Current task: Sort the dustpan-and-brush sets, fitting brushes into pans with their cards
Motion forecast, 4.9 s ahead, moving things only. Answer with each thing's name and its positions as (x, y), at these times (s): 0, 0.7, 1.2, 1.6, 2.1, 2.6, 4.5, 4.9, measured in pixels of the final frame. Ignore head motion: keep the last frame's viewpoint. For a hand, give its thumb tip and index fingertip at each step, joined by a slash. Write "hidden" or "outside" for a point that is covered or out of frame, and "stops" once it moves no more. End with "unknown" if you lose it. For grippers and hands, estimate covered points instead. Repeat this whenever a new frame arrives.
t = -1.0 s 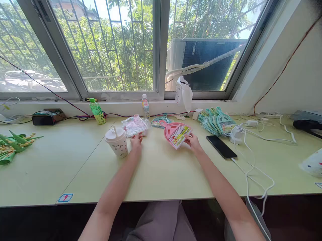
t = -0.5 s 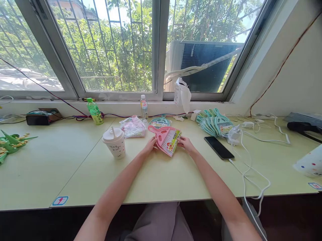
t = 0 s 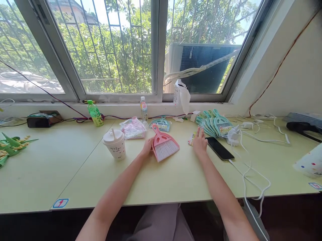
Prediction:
pink dustpan: (164, 145) (168, 150) (164, 149) (161, 149) (167, 149) (175, 153) (162, 140) (162, 140)
pink brush with white bristles: (163, 143) (167, 147) (189, 140) (183, 148) (186, 143) (174, 153) (159, 138) (159, 137)
colorful printed label card: (192, 141) (193, 139) (193, 139) (193, 139) (193, 139) (193, 139) (192, 138) (175, 132)
left hand: (156, 136)/(157, 143) (163, 140)/(165, 146) unknown
right hand: (194, 137)/(199, 128) (168, 140)/(168, 143) (190, 132)/(189, 137) (183, 143)/(187, 143) (183, 140)/(185, 140) (170, 148)/(171, 147) (188, 140)/(187, 139) (175, 138)/(174, 131)

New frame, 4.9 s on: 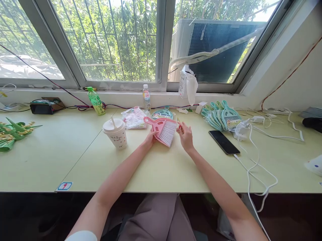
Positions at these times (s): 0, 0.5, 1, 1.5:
colorful printed label card: (179, 123) (170, 130) stops
left hand: (160, 131)/(160, 125) (164, 136)/(162, 124) (166, 137)/(163, 125) (165, 134)/(164, 125)
right hand: (178, 129)/(177, 123) (170, 134)/(168, 126) (170, 136)/(168, 126) (168, 134)/(167, 128)

